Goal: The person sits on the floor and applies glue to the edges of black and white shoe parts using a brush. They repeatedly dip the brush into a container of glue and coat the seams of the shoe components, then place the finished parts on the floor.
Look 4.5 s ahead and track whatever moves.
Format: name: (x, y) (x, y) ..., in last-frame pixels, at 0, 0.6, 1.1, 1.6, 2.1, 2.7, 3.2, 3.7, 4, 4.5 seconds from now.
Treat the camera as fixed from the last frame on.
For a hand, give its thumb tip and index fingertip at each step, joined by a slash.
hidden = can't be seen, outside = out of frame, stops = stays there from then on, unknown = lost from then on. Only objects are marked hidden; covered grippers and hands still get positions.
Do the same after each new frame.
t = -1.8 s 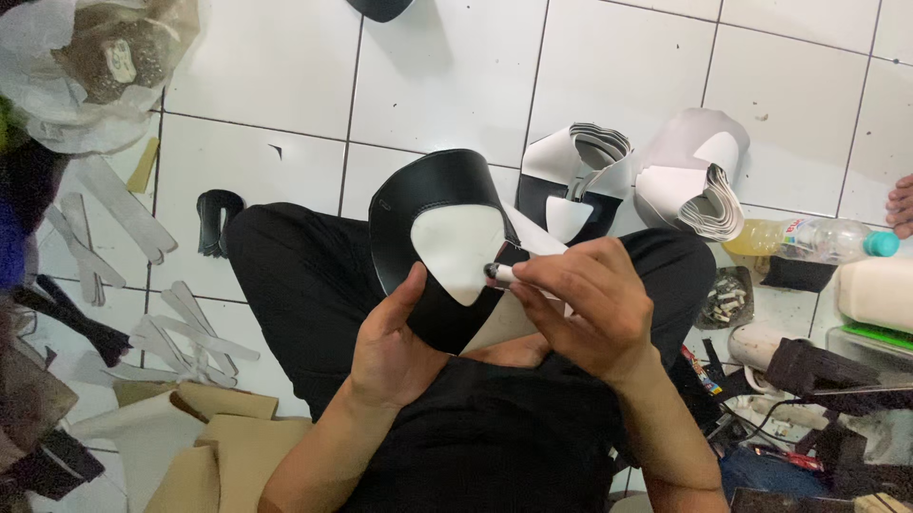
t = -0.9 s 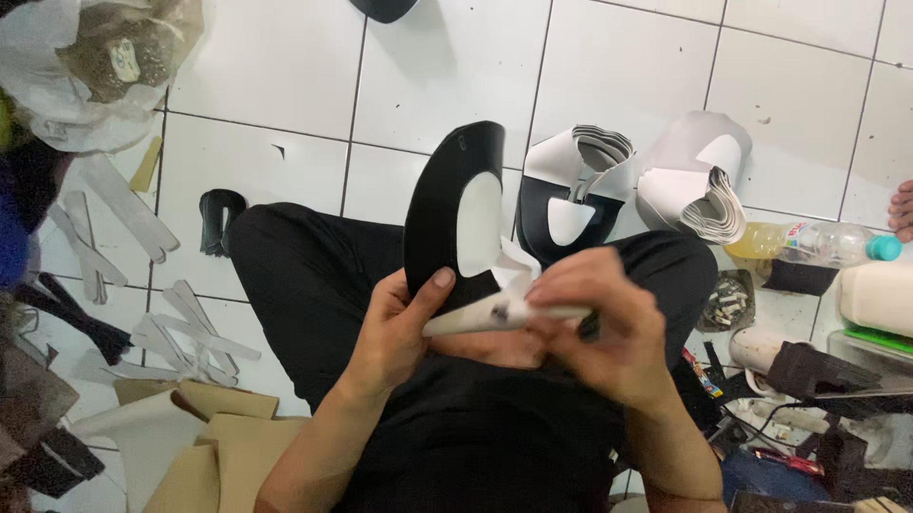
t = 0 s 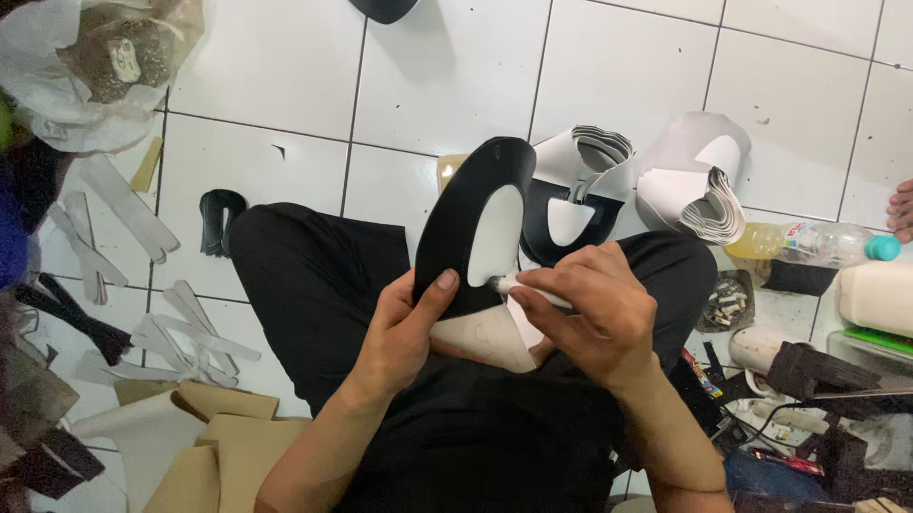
small white glue brush: (531, 291) (521, 292) (542, 316) (520, 368) (515, 289) (518, 316) (541, 309) (527, 318) (541, 324) (519, 288)
black and white shoe upper: (475, 256) (482, 263) (475, 259) (463, 242) (464, 261) (459, 259) (454, 252) (452, 247) (452, 248) (470, 259)
left hand: (449, 270)/(464, 285) (456, 267)/(470, 291) (449, 256)/(465, 283) (474, 302)/(472, 282) (479, 305)/(479, 299) (471, 297)/(488, 288) (463, 287)/(482, 293) (462, 281)/(481, 290) (459, 276)/(477, 282) (472, 298)/(490, 298)
right hand: (517, 290)/(519, 282) (524, 296)/(521, 300) (548, 321)/(546, 313) (520, 385)/(511, 370) (526, 293)/(518, 286) (531, 323)/(518, 323) (558, 313)/(542, 300) (535, 319)/(529, 315) (552, 315)/(557, 333) (526, 279)/(547, 303)

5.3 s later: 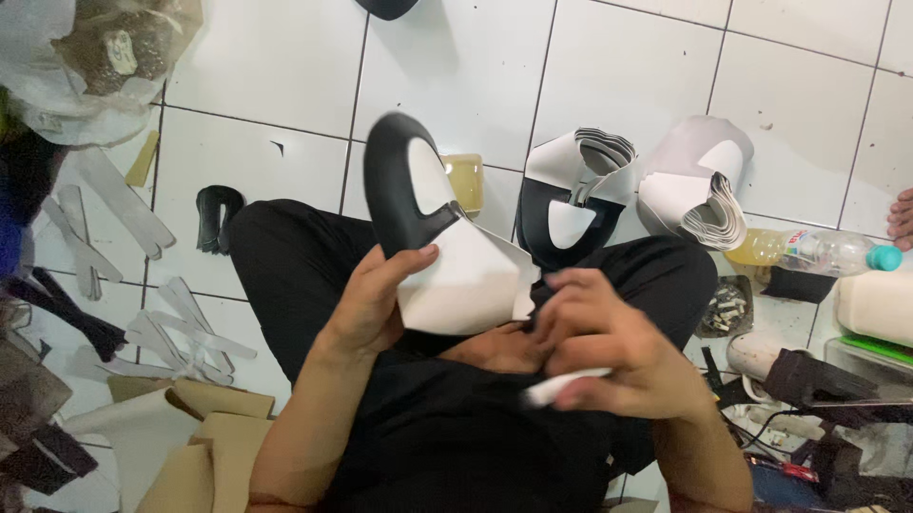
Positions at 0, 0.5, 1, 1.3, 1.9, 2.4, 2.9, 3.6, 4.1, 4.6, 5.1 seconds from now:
small white glue brush: (562, 386) (535, 191) (476, 78) (454, 38) (550, 126) (635, 204) (553, 193) (467, 183) (483, 212) (480, 243) (492, 228)
black and white shoe upper: (442, 231) (480, 186) outside outside stops
black and white shoe upper: (573, 195) (573, 195) (573, 195) (573, 195) (570, 198) (608, 198) (458, 308) (366, 300) (339, 301) (352, 296) (362, 303)
left hand: (438, 253)/(450, 242) (368, 199)/(440, 207) (386, 249)/(411, 246) (396, 252)/(411, 249) (422, 261)/(438, 268) (483, 286)/(465, 246) (434, 290)/(439, 240) (301, 274)/(364, 247) (247, 278)/(311, 222) (270, 279)/(330, 221) (286, 270)/(343, 221)
right hand: (550, 401)/(557, 385) (507, 199)/(525, 203) outside (447, 45)/(469, 54) (558, 173)/(588, 162) (614, 191)/(618, 227) (634, 223)/(586, 196) (459, 194)/(464, 186) (481, 226)/(491, 225) (475, 246)/(484, 243) (490, 238)/(501, 236)

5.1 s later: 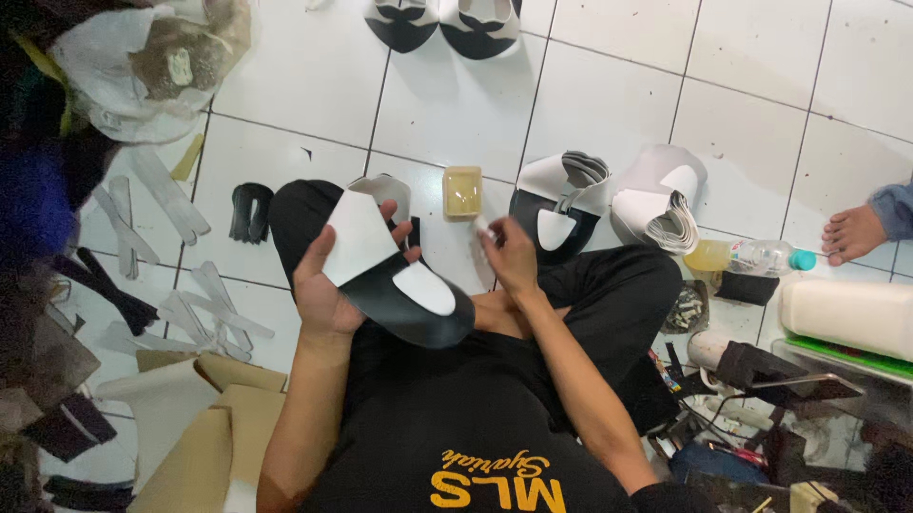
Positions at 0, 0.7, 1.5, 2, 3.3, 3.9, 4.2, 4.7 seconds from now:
small white glue brush: (488, 231) (579, 229) (552, 267) (532, 293) (530, 304) (555, 281) (571, 257) (584, 310)
black and white shoe upper: (392, 268) (450, 296) (453, 292) (455, 306) (464, 311) (462, 321) (464, 324) (473, 318)
left hand: (333, 243)/(376, 210) (430, 243)/(454, 234) (434, 282)/(458, 279) (445, 242)/(459, 245) (450, 235)/(475, 243) (460, 282)/(477, 263) (456, 288)/(476, 267) (474, 313)/(473, 315)
right hand: (486, 239)/(495, 238) (574, 239)/(582, 217) (543, 279)/(550, 264) (521, 303)/(527, 287) (523, 315)/(525, 309) (546, 289)/(552, 272) (565, 265)/(574, 250) (581, 314)/(584, 303)

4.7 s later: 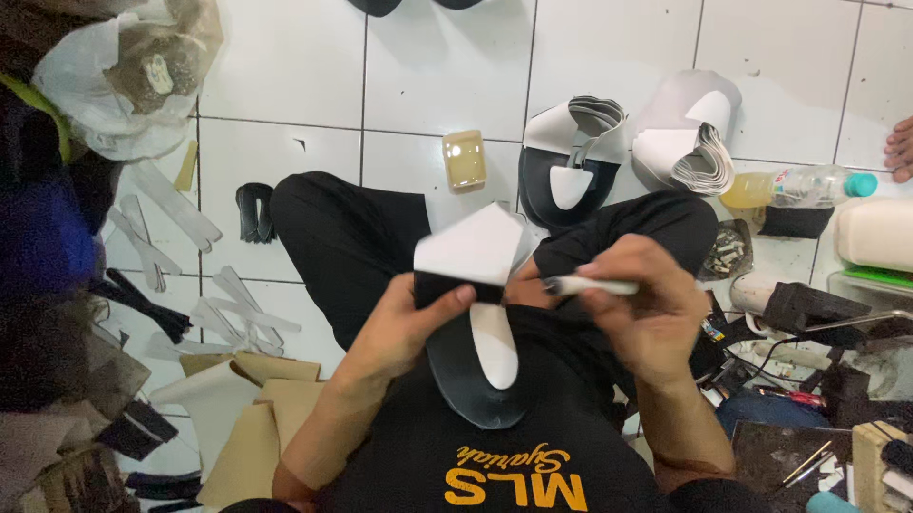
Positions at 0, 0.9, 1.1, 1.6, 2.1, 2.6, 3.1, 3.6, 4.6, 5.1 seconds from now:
small white glue brush: (589, 286) (533, 285) (542, 274) (521, 281) (510, 290) (514, 369) (499, 311) (552, 239) (509, 242) (511, 317)
black and white shoe upper: (471, 306) (464, 282) (469, 259) (452, 283) (453, 284) (443, 271) (455, 211) (446, 218) (450, 219) (462, 216)
left hand: (474, 298)/(475, 299) (430, 251)/(458, 275) (447, 325)/(471, 280) (432, 248)/(457, 261) (439, 240)/(460, 249) (437, 214)/(458, 226) (411, 242)/(439, 204) (434, 235)/(466, 217) (439, 232)/(468, 218) (423, 194)/(475, 190)
right hand: (585, 292)/(589, 278) (524, 289)/(521, 277) (529, 277)/(527, 263) (532, 285)/(530, 278) (522, 295)/(518, 295) (512, 375)/(500, 375) (491, 322)/(483, 318) (540, 253)/(547, 226) (517, 252)/(518, 247) (506, 322)/(501, 314)

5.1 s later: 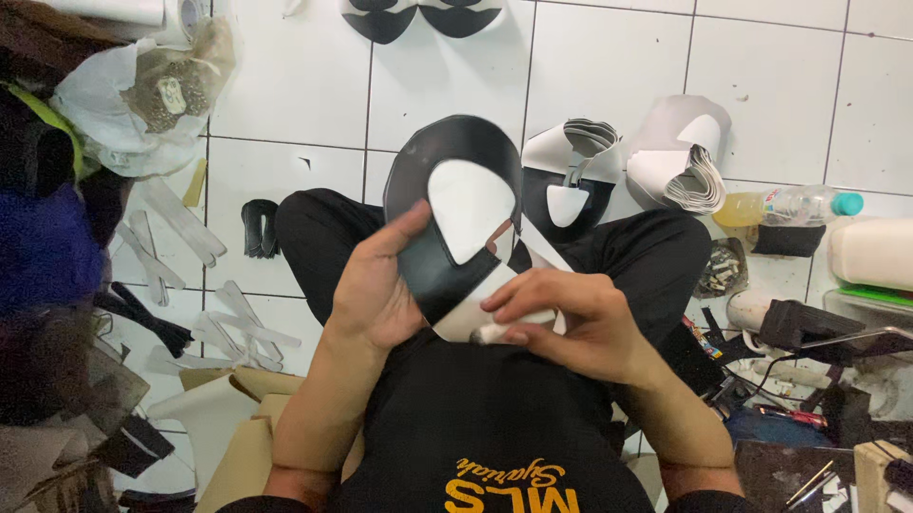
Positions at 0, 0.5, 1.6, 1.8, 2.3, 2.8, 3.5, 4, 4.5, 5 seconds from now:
small white glue brush: (511, 328) (535, 260) (514, 283) (514, 270) (510, 284) (517, 272) (516, 297) (528, 296) (530, 317) (517, 358)
black and white shoe upper: (464, 231) (477, 224) (479, 248) (481, 258) (474, 251) (470, 247) (461, 238) (447, 229) (449, 229) (439, 210)
left hand: (427, 210)/(476, 207) (455, 266)/(456, 267) (459, 268)/(471, 258) (460, 273)/(473, 266) (480, 285)/(474, 251) (478, 301)/(486, 274) (461, 287)/(474, 264) (442, 273)/(465, 260) (433, 266)/(457, 252) (416, 213)/(452, 214)
right hand: (506, 333)/(501, 325) (549, 279)/(542, 261) (522, 286)/(522, 285) (522, 276)/(519, 278) (522, 287)/(521, 289) (544, 276)/(532, 274) (561, 299)/(530, 306) (574, 299)/(541, 302) (570, 304)/(542, 315) (521, 367)/(508, 358)

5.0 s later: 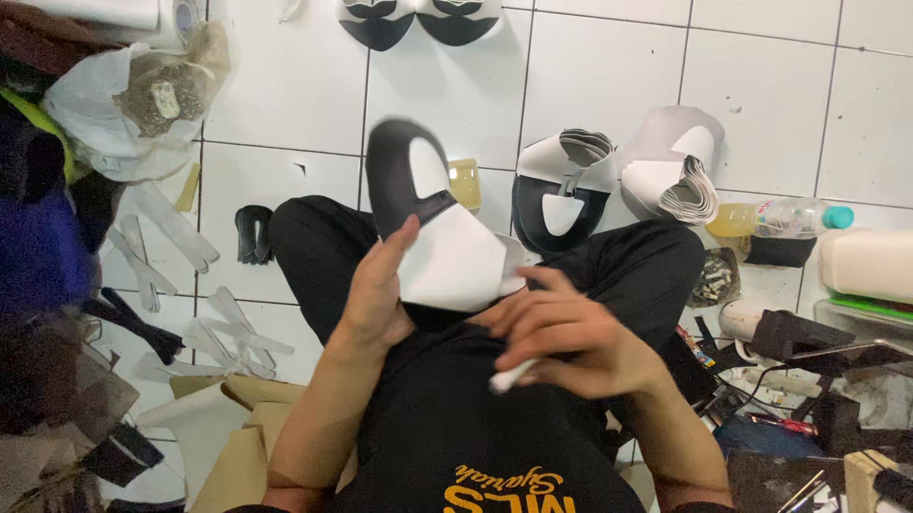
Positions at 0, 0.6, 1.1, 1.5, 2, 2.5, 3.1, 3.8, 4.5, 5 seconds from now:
small white glue brush: (514, 375) (549, 58) (541, 104) (535, 172) (563, 189) (588, 193) (504, 152) (468, 186) (479, 228) (530, 183)
black and white shoe upper: (435, 221) (548, 46) outside stops
black and white shoe upper: (564, 191) (564, 191) (564, 191) (563, 191) (561, 176) (576, 189) (387, 281) (347, 308) (371, 310) (377, 297)
left hand: (413, 226)/(448, 227) (388, 238)/(411, 233) (392, 256)/(412, 249) (426, 255)/(442, 251) (511, 234)/(487, 198) (573, 214)/(536, 182) (349, 256)/(378, 228) (296, 288)/(334, 254) (307, 268)/(356, 245) (352, 256)/(384, 235)
right hand: (517, 383)/(504, 375) (545, 84)/(532, 75) (529, 123)/(531, 111) (528, 181)/(529, 174) (552, 201)/(551, 186) (581, 207)/(581, 192) (495, 169)/(500, 150) (462, 196)/(468, 190) (478, 233)/(488, 230) (534, 186)/(525, 184)

